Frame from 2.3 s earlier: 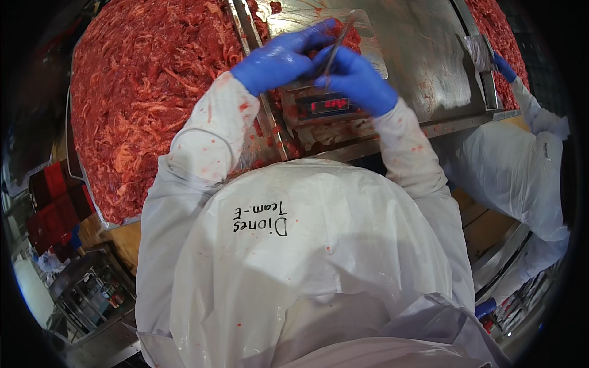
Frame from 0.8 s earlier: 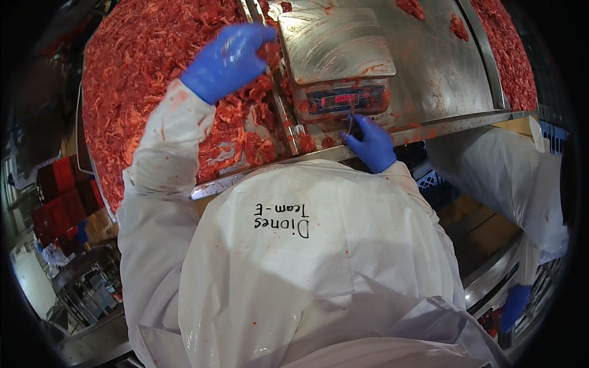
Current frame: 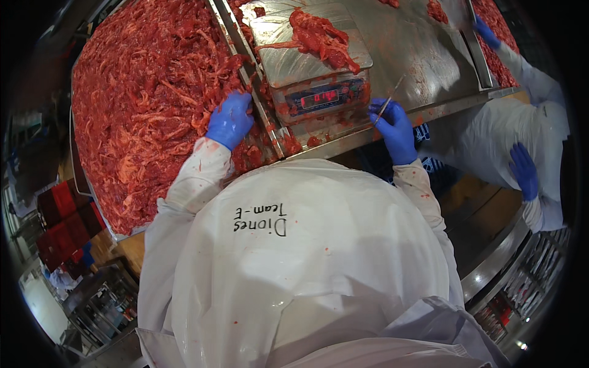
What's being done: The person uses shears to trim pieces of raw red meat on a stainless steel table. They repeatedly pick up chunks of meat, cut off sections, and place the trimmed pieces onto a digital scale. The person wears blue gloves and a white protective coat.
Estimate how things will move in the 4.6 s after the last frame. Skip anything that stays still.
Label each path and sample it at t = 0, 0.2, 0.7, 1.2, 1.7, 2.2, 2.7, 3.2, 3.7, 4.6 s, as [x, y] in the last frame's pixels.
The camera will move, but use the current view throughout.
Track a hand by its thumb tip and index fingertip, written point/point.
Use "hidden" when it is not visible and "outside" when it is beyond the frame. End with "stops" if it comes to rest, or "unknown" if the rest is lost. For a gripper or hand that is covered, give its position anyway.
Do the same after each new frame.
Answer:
metal shears: [387, 103] [363, 104] [324, 97] [298, 92] [303, 80] [292, 69] [322, 125] [337, 33] [314, 94] [249, 94]
stringy clump of red meat: [320, 39] [320, 39] [320, 39] [320, 39] [320, 39] [320, 39] [320, 39] [319, 37] [318, 46] [384, 51]
left hand: [247, 111]/[246, 105] [228, 98]/[231, 92] [277, 38]/[278, 20] [270, 72]/[267, 60] [268, 90]/[271, 81] [254, 116]/[255, 110] [201, 113]/[201, 106] [311, 52]/[321, 25] [277, 75]/[278, 70] [238, 104]/[229, 81]
right hand: [372, 115]/[374, 102] [351, 121]/[353, 104] [316, 116]/[311, 100] [303, 106]/[296, 115] [300, 84]/[291, 94] [290, 74]/[285, 86] [326, 145]/[318, 140] [326, 51]/[323, 44] [320, 115]/[315, 121] [251, 114]/[246, 77]

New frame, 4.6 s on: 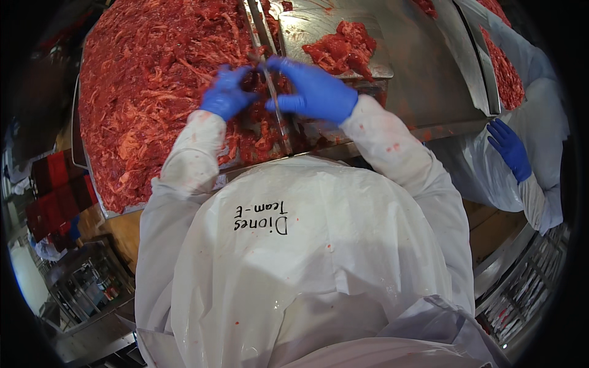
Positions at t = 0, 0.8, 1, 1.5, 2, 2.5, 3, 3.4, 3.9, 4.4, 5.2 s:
metal shears: [271, 85] [385, 112] [392, 109] [320, 87] [312, 70] [385, 89] [308, 40] [392, 115] [390, 108] [389, 106] [417, 97]
chunk of red meat: hidden [362, 32] [340, 44] [340, 44] [340, 44] [340, 44] [354, 38] [431, 59] stops
clump of red meat: hidden hidden hidden hidden hidden hidden hidden hidden [294, 44] [336, 47] [336, 47]
left hand: [254, 94]/[247, 70] [355, 43]/[360, 23] [295, 35]/[299, 19] [272, 66]/[271, 53] [283, 117]/[284, 107] [254, 42]/[248, 13] [253, 61]/[251, 39] [250, 158]/[236, 121] [306, 55]/[309, 45] [263, 164]/[267, 150] [250, 51]/[238, 30]
right hand: [270, 105]/[269, 68] [371, 118]/[386, 107] [372, 119]/[384, 109] [322, 88]/[318, 90] [311, 82]/[305, 91] [371, 102]/[368, 89] [297, 59]/[305, 35] [371, 118]/[388, 105] [369, 114]/[384, 101] [368, 115]/[383, 103] [402, 100]/[406, 89]

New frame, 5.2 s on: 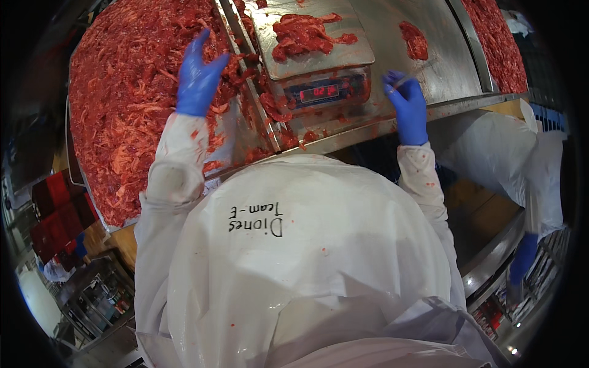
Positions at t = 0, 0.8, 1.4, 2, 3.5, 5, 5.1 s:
metal shears: [403, 81] [335, 105] [364, 82] [364, 87] [376, 15] [354, 86] [338, 87]
clump of red meat: [304, 35] [304, 35] [304, 35] [304, 35] [386, 13] [401, 32] [401, 32]
left hand: [226, 54]/[212, 34] [255, 103]/[256, 98] [246, 69]/[250, 63] [261, 82]/[261, 70] [235, 77]/[234, 59] [273, 37]/[271, 18] [276, 49]/[275, 31]
right hand: [387, 86]/[391, 74] [336, 133]/[326, 118] [362, 107]/[350, 97] [361, 111]/[351, 104] [359, 18]/[366, 17] [342, 99]/[345, 91] [329, 102]/[332, 94]

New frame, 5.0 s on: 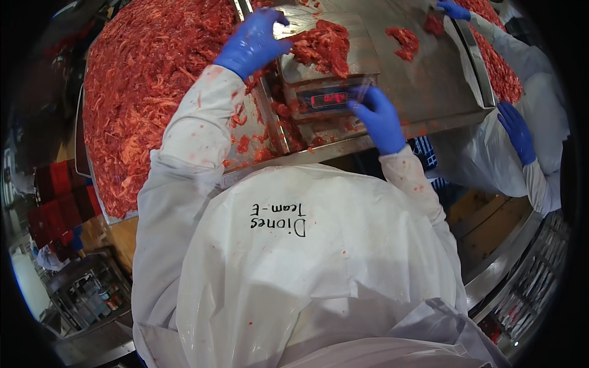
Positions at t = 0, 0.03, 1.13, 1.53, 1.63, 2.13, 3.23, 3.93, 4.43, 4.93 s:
metal shears: [363, 92] [347, 92] [304, 129] [341, 69] [341, 71] [332, 87] [315, 124] [362, 106] [297, 111] [350, 108]
clump of red meat: [322, 46] [322, 46] [322, 46] [322, 46] [337, 46] [329, 46] [328, 45] [328, 45] [328, 45] [417, 55]
left hand: [290, 42]/[289, 25] [293, 53]/[292, 37] [218, 114]/[216, 107] [312, 63]/[308, 52] [310, 71]/[305, 63] [294, 75]/[289, 70] [218, 109]/[213, 103] [294, 72]/[296, 66] [246, 111]/[245, 105] [160, 114]/[146, 108]
right hand: [350, 103]/[354, 97] [339, 105]/[342, 99] [313, 140]/[309, 139] [352, 88]/[342, 90] [348, 92]/[339, 97] [335, 99]/[329, 105] [327, 145]/[320, 139] [362, 125]/[353, 121] [306, 128]/[300, 124] [372, 43]/[387, 33]

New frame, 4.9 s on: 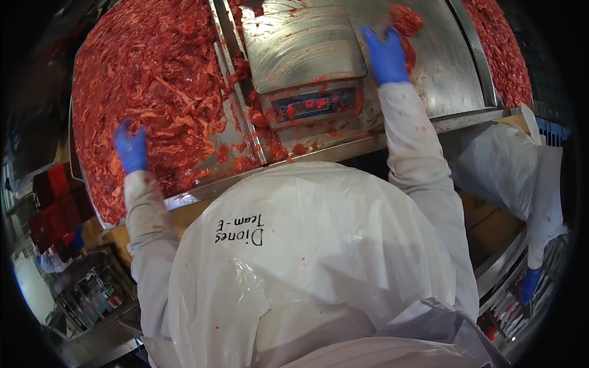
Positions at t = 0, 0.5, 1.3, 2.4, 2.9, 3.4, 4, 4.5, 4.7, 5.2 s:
metal shears: [330, 116] [374, 112] [346, 123] [347, 116] [351, 117] [327, 42] hidden [386, 22] [375, 108] [375, 118]
clump of red meat: [406, 52] [415, 65] [415, 65] hidden hidden hidden hidden hidden hidden hidden
pale fatty piece of meat: hidden [217, 117] [294, 67] [294, 67] [272, 73] [274, 87] outside hidden hidden hidden
clump of red meat strips: hidden hidden hidden [313, 39] [296, 55] stops
left hand: [142, 131]/[128, 125] [233, 133]/[227, 122] [253, 40]/[253, 26] [299, 23]/[297, 15] [275, 47]/[276, 46] [248, 63]/[265, 54] [190, 98]/[197, 90] [199, 116]/[195, 108] [211, 76]/[205, 70] [222, 92]/[219, 76]
right hand: [354, 40]/[372, 28] [355, 125]/[372, 101] [336, 134]/[347, 113] [337, 133]/[348, 114] [341, 128]/[351, 110] [300, 72]/[296, 55] unknown

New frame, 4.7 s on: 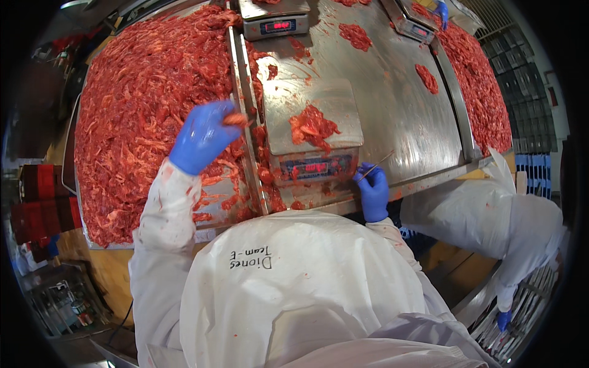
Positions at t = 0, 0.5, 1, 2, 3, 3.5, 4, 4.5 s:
metal shears: [367, 172] [366, 181] [315, 146] [343, 186] [311, 173] [381, 144] [371, 147] [260, 140]
clump of red meat strips: [313, 126] [313, 126] [309, 127] [305, 138] stops
left hand: [236, 128]/[230, 120] [237, 142]/[236, 126] [272, 141]/[270, 133] [203, 178]/[202, 175] [232, 191]/[234, 182] [250, 186]/[256, 179] [246, 111]/[242, 86] [241, 111]/[245, 85]
right hand: [359, 173]/[364, 164] [352, 187]/[360, 174] [310, 165]/[306, 165] [341, 203]/[334, 192] [309, 180]/[302, 166] [355, 165]/[353, 156] [358, 156]/[357, 147] [262, 152]/[266, 119]

